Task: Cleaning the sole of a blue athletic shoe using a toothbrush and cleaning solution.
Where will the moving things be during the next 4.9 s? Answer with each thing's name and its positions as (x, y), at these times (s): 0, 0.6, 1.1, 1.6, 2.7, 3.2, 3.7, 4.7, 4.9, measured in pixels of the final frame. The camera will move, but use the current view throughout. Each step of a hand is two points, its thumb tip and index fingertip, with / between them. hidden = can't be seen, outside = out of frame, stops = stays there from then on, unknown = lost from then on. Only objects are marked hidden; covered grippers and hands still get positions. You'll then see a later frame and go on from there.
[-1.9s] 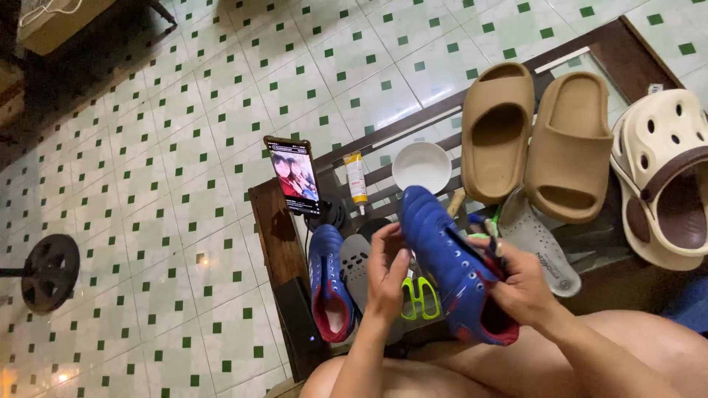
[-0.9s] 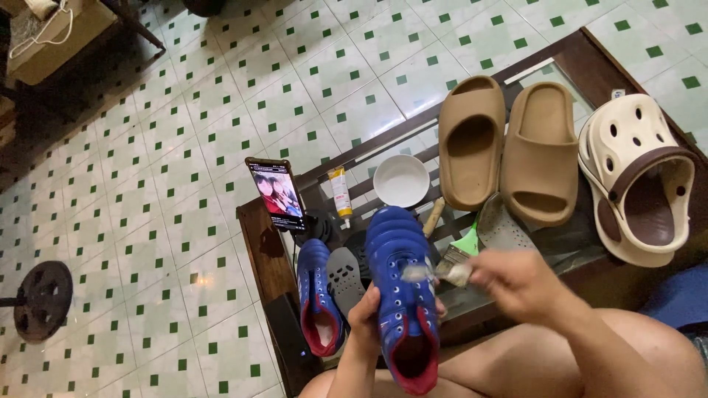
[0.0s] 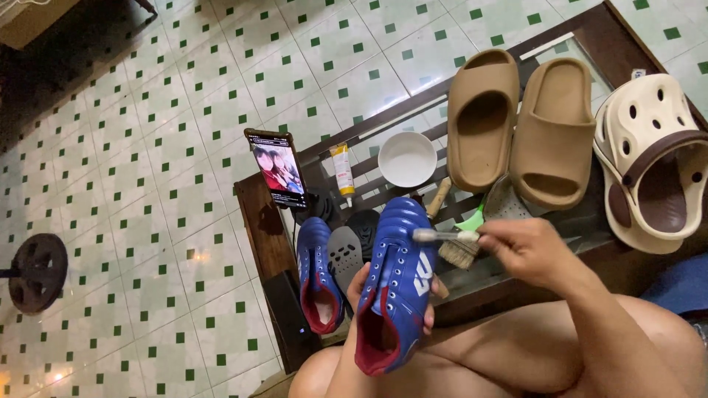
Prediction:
blue athletic shoe with red lining: (394, 285) (393, 283) (383, 285) (384, 286) (380, 290) (383, 282) (386, 275) stops
white toothbrush with dark handle: (466, 237) (446, 291) (466, 232) (468, 256) (468, 242) (447, 292) (443, 250) (441, 251) (433, 297)
left hand: (369, 266)/(431, 269) (368, 266)/(430, 277) (360, 258)/(417, 259) (365, 264)/(420, 270) (359, 270)/(415, 285) (361, 263)/(420, 276) (360, 253)/(423, 268) (358, 253)/(417, 266) (360, 250)/(418, 261)
right hand: (481, 242)/(480, 244) (461, 293)/(475, 294) (490, 235)/(480, 242) (476, 256)/(478, 261) (487, 249)/(494, 259) (462, 288)/(472, 295) (459, 260)/(474, 269) (456, 262)/(463, 268) (448, 302)/(468, 306)

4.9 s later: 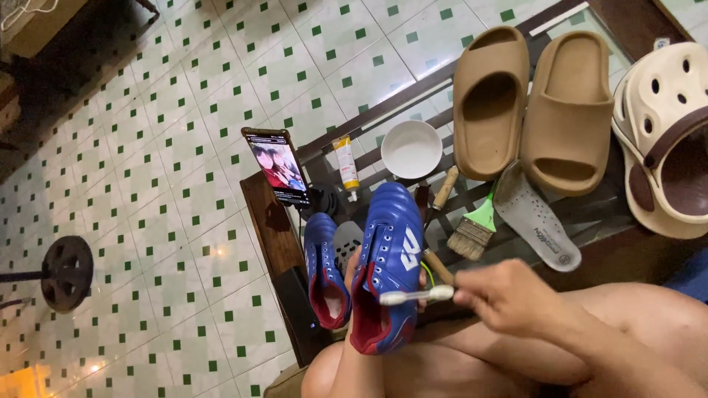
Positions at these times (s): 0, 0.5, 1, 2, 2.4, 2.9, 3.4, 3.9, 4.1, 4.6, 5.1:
blue athletic shoe with red lining: (386, 269) (398, 270) (390, 267) (382, 267) (388, 269) (386, 267) (389, 253) (424, 250) (436, 248) (444, 241) (445, 240)
white toothbrush with dark handle: (439, 293) (466, 228) (453, 297) (456, 239) (451, 237) (463, 232) (481, 214) (439, 236) (456, 227) (468, 221) (472, 219)
left hand: (363, 247)/(424, 256) (372, 251)/(431, 261) (370, 253)/(428, 265) (375, 243)/(425, 254) (376, 242)/(422, 254) (372, 239)/(416, 251) (362, 234)/(393, 230) (414, 251)/(404, 217) (393, 249)/(411, 209) (311, 208)/(286, 198) (322, 206)/(275, 182)
right hand: (454, 298)/(476, 301) (488, 239)/(489, 244) (462, 290)/(483, 296) (475, 241)/(487, 255) (465, 245)/(478, 259) (481, 235)/(494, 251) (489, 225)/(482, 233) (451, 275)/(436, 220) (456, 261)/(444, 222) (460, 250)/(453, 213) (461, 248)/(455, 209)

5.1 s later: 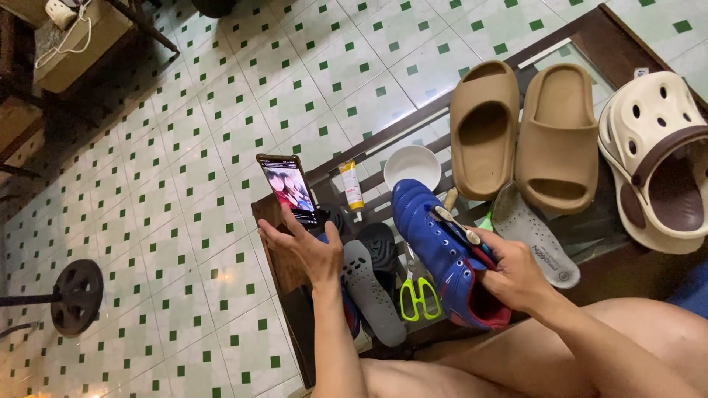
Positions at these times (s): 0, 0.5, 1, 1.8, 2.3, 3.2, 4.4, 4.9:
blue athletic shoe with red lining: (447, 256) (447, 257) (447, 255) (447, 257) (445, 258) (445, 259) (416, 260) (420, 270)
white toothbrush with dark handle: (471, 237) (471, 237) (473, 234) (472, 235) (471, 236) (468, 238) (476, 237) (478, 286)
left hand: (330, 226)/(287, 203) (327, 228)/(297, 209) (347, 234)/(315, 215) (334, 229)/(298, 210) (327, 228)/(292, 208) (322, 234)/(304, 232) (418, 301)/(419, 249) (423, 316)/(424, 251)
right hand: (462, 264)/(455, 227) (460, 263)/(452, 228) (465, 260)/(458, 230) (469, 261)/(460, 232) (467, 264)/(456, 232) (465, 264)/(456, 232) (489, 247)/(474, 251) (495, 284)/(497, 285)

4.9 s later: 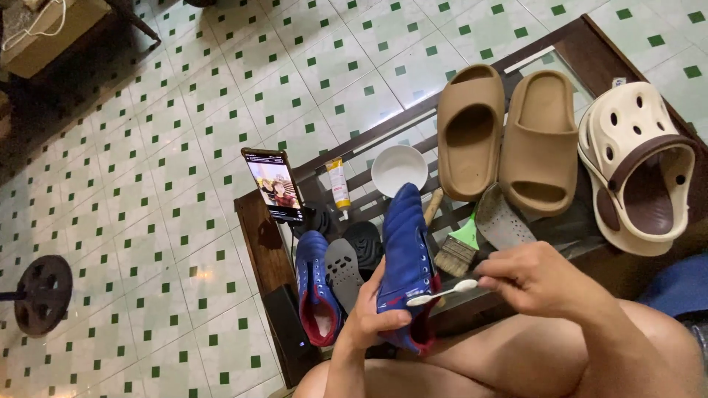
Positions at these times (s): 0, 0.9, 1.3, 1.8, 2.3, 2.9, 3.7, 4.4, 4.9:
white toothbrush with dark handle: (464, 285) (452, 270) (454, 285) (463, 256) (463, 250) (446, 283) (460, 253) (491, 216) (460, 247)
left hand: (410, 315)/(411, 250) (420, 302)/(390, 240) (413, 303)/(388, 242) (412, 305)/(417, 255) (425, 301)/(396, 240) (428, 299)/(394, 238) (394, 314)/(425, 270) (387, 321)/(420, 277) (367, 304)/(412, 273)
right hand: (480, 284)/(482, 284) (491, 276)/(475, 279) (473, 285)/(488, 287) (495, 262)/(487, 267) (492, 256)/(485, 252) (468, 286)/(478, 285) (492, 260)/(476, 263) (507, 226)/(511, 235) (476, 253)/(481, 265)

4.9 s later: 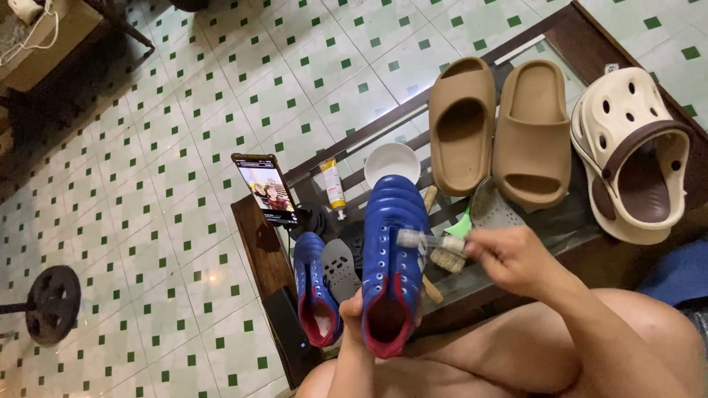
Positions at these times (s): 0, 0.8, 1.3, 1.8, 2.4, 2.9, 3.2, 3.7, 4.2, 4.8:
blue athletic shoe with red lining: (393, 263) (374, 258) (382, 266) (379, 261) (375, 261) (376, 262) (381, 263) (381, 267) (379, 260) (374, 261)
white toothbrush with dark handle: (451, 243) (440, 278) (461, 224) (457, 242) (445, 242) (461, 212) (443, 245) (464, 213) (453, 257) (453, 237)
left hand: (360, 303)/(405, 271) (339, 293)/(408, 282) (337, 295)/(408, 278) (337, 290)/(408, 290) (333, 285)/(402, 282) (328, 277)/(402, 282) (339, 269)/(403, 284) (335, 285)/(409, 286) (338, 281)/(400, 298) (335, 283)/(399, 288)
right hand: (467, 249)/(473, 260) (454, 276)/(474, 282) (475, 222)/(466, 223) (486, 244)/(477, 255) (477, 243)/(460, 251) (475, 215)/(479, 221) (457, 242)/(462, 254) (476, 216)/(476, 218) (470, 251)/(464, 259) (461, 235)/(459, 241)

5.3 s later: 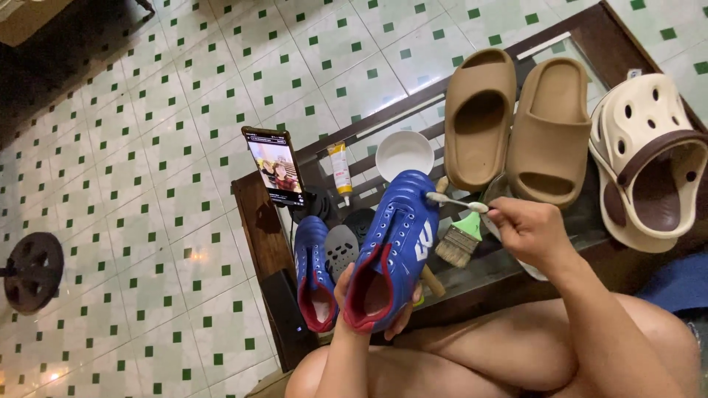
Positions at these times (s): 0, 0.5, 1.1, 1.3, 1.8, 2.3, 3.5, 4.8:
blue athletic shoe with red lining: (392, 252) (373, 251) (404, 270) (402, 266) (412, 260) (366, 244) (396, 284) (428, 289)
white toothbrush with dark handle: (477, 206) (487, 193) (478, 210) (489, 207) (469, 268) (467, 193) (439, 178) (452, 203)
left hand: (348, 267)/(417, 285) (349, 279)/(411, 285) (366, 304)/(412, 274) (369, 303)/(407, 265) (397, 295)/(419, 260) (371, 292)/(352, 231) (385, 321)/(348, 299) (392, 269)/(448, 274)
right hand: (495, 211)/(497, 223) (502, 204)/(503, 211) (489, 231)/(493, 242) (503, 227)/(495, 227) (504, 270)/(490, 272) (483, 205)/(496, 203) (454, 184)/(464, 181) (469, 222)/(446, 222)

